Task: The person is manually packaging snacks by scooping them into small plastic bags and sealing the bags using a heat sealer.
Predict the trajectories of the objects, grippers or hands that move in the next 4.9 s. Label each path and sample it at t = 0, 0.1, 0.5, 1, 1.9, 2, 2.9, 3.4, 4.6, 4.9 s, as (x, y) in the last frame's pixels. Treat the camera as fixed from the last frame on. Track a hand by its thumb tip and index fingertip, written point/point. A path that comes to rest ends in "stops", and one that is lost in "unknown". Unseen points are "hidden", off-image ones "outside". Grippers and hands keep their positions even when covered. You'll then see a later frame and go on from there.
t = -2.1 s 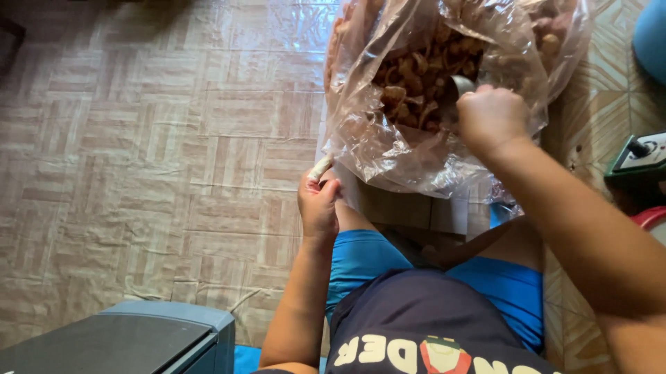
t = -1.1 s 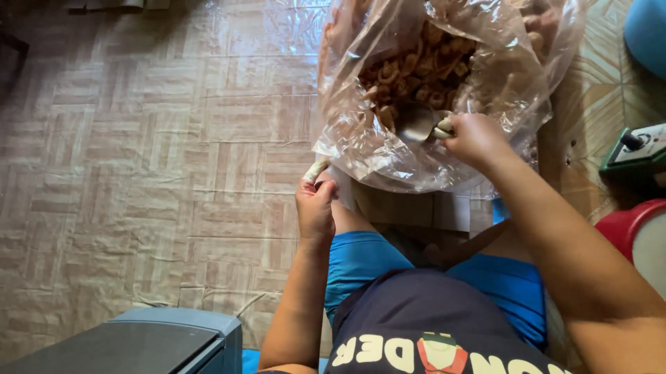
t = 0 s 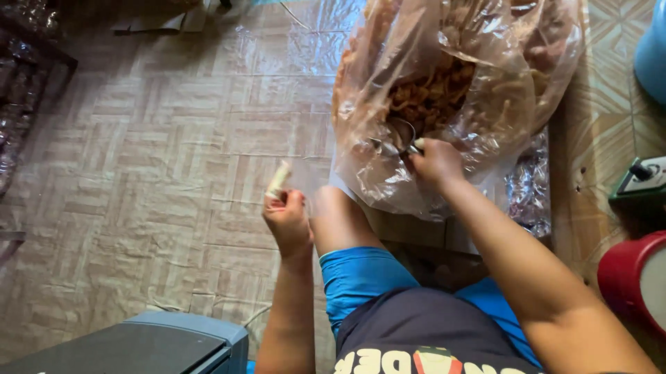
metal scoop: (401, 137) (397, 135) (438, 132) (485, 139) (490, 153) (484, 153) (420, 161) (409, 153) (494, 150) (496, 157)
small clear plastic bag: (304, 189) (307, 179) (417, 119) (434, 136) (460, 158) (456, 160) (401, 119) (397, 119) (423, 132) (447, 154)
left hand: (299, 195)/(297, 191) (311, 184)/(292, 160) (416, 136)/(427, 102) (429, 140)/(432, 125) (451, 156)/(455, 145) (450, 152)/(457, 141) (383, 120)/(388, 96) (382, 122)/(382, 96) (412, 134)/(419, 107) (435, 153)/(450, 130)
right hand: (412, 159)/(416, 149) (405, 158)/(412, 149) (438, 160)/(446, 147) (503, 184)/(514, 167) (522, 177)/(532, 173) (514, 173)/(524, 167) (439, 170)/(442, 179) (425, 172)/(425, 171) (538, 206)/(545, 175) (554, 190)/(555, 167)

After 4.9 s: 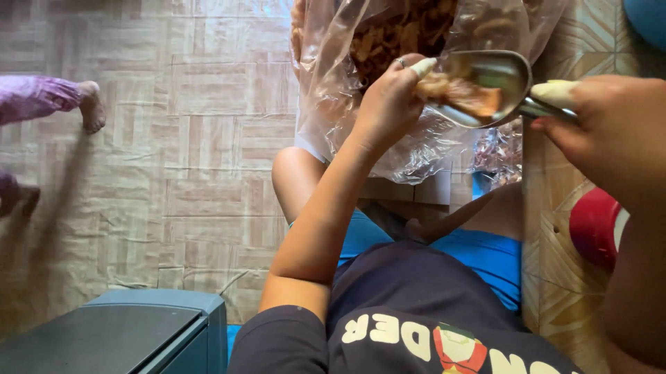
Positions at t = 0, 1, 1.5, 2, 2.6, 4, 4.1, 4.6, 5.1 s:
metal scoop: (484, 89) (376, 95) stops
small clear plastic bag: (429, 91) (395, 59) (435, 118) (471, 161) (464, 178) (497, 219) (505, 223) (522, 209) (566, 180)
left hand: (415, 92)/(432, 63) (389, 72)/(398, 24) (482, 178)/(487, 127) (407, 150)/(392, 113) (425, 182)/(436, 171) (409, 190)/(473, 193) (451, 237)/(511, 200) (483, 228)/(513, 190) (553, 242)/(555, 166)
right hand: (542, 124)/(545, 98) (463, 63)/(468, 41) (478, 157)/(496, 104) (539, 170)/(558, 114) (526, 158)/(542, 145) (582, 235)/(621, 157) (575, 233)/(604, 159) (584, 246)/(616, 187) (518, 215)/(548, 204)

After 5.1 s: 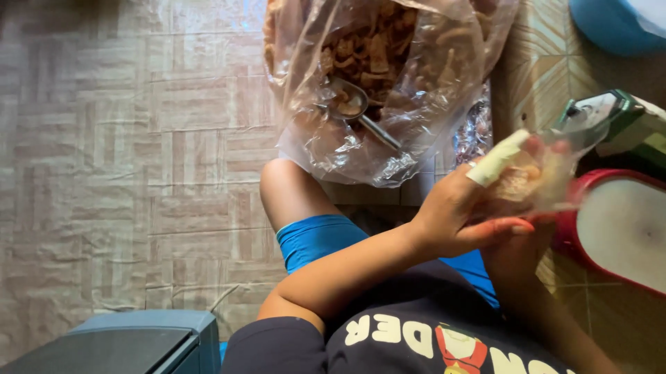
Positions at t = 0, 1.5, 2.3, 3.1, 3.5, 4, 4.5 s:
small clear plastic bag: (531, 175) (301, 176) (314, 181) (327, 176) (338, 179) (340, 172) (359, 163)
left hand: (521, 233)/(516, 162) (332, 205)/(287, 158) (332, 217)/(298, 160) (338, 201)/(312, 168) (342, 209)/(317, 155) (353, 208)/(335, 167) (360, 200)/(341, 153)
right hand: (494, 211)/(519, 198) (355, 126)/(349, 108) (340, 124)/(343, 106) (355, 164)/(332, 113) (366, 172)/(338, 127) (371, 165)/(361, 134) (402, 190)/(396, 175)

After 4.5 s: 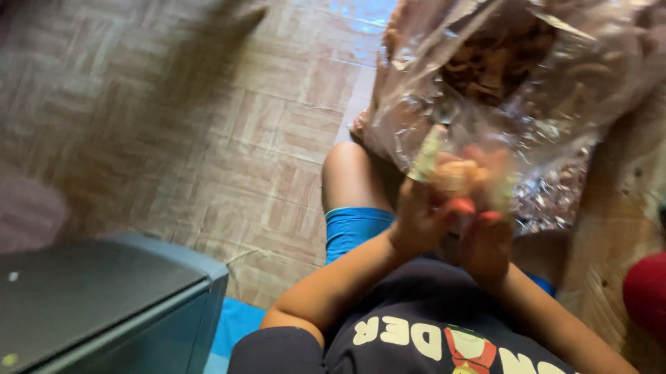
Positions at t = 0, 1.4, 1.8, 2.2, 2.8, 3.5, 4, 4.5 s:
small clear plastic bag: (464, 166) outside outside outside outside outside outside outside
left hand: (469, 207)/(455, 150) outside outside outside outside outside outside outside
right hand: (498, 208)/(491, 190) outside outside outside outside outside outside outside

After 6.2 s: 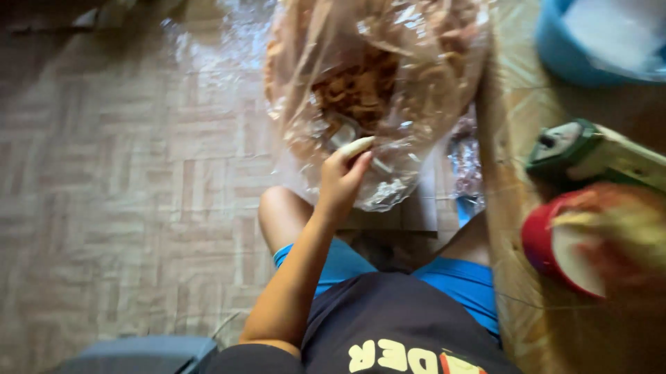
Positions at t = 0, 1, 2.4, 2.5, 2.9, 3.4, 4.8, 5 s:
metal scoop: (346, 133) (346, 133) (335, 134) (336, 132) (332, 135) (327, 130) (357, 90) (358, 92)
small clear plastic bag: hidden hidden (298, 233) (296, 231) (293, 221) (292, 228) (249, 201) (287, 147)
left hand: (371, 156)/(372, 140) (608, 69)/(608, 71) (276, 224)/(273, 211) (272, 227)/(270, 215) (264, 221)/(263, 210) (265, 222)/(265, 210) (252, 209)/(248, 185) (292, 165)/(288, 134)

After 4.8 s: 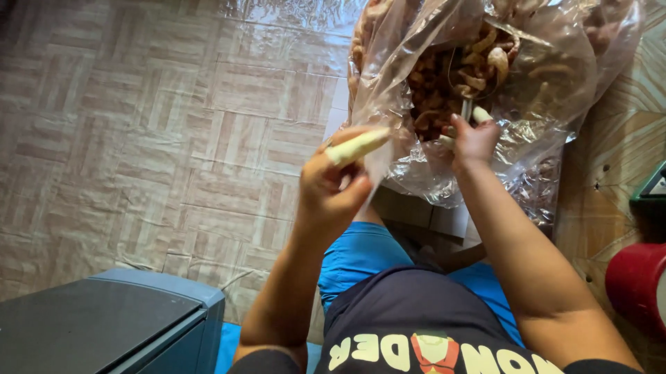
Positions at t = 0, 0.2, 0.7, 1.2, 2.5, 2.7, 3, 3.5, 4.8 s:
metal scoop: (473, 75) (483, 77) (532, 98) (528, 113) (518, 110) (520, 113) (466, 100) (426, 89) (426, 89)
small clear plastic bag: (375, 164) (425, 115) (472, 92) (474, 104) (449, 105) (446, 94) (437, 94) (445, 162) (401, 169)
left hand: (371, 174)/(383, 146) (420, 138)/(434, 100) (463, 84)/(475, 79) (464, 108)/(474, 93) (442, 100)/(454, 77) (430, 99)/(442, 70) (418, 99)/(424, 62) (439, 131)/(457, 114) (400, 205)/(402, 170)
right hand: (450, 114)/(471, 110) (462, 127)/(482, 117) (553, 170)/(559, 137) (558, 171)/(569, 144) (564, 177)/(566, 138) (545, 168)/(558, 143) (471, 140)/(473, 124) (457, 160)/(467, 109) (472, 76)/(474, 50)

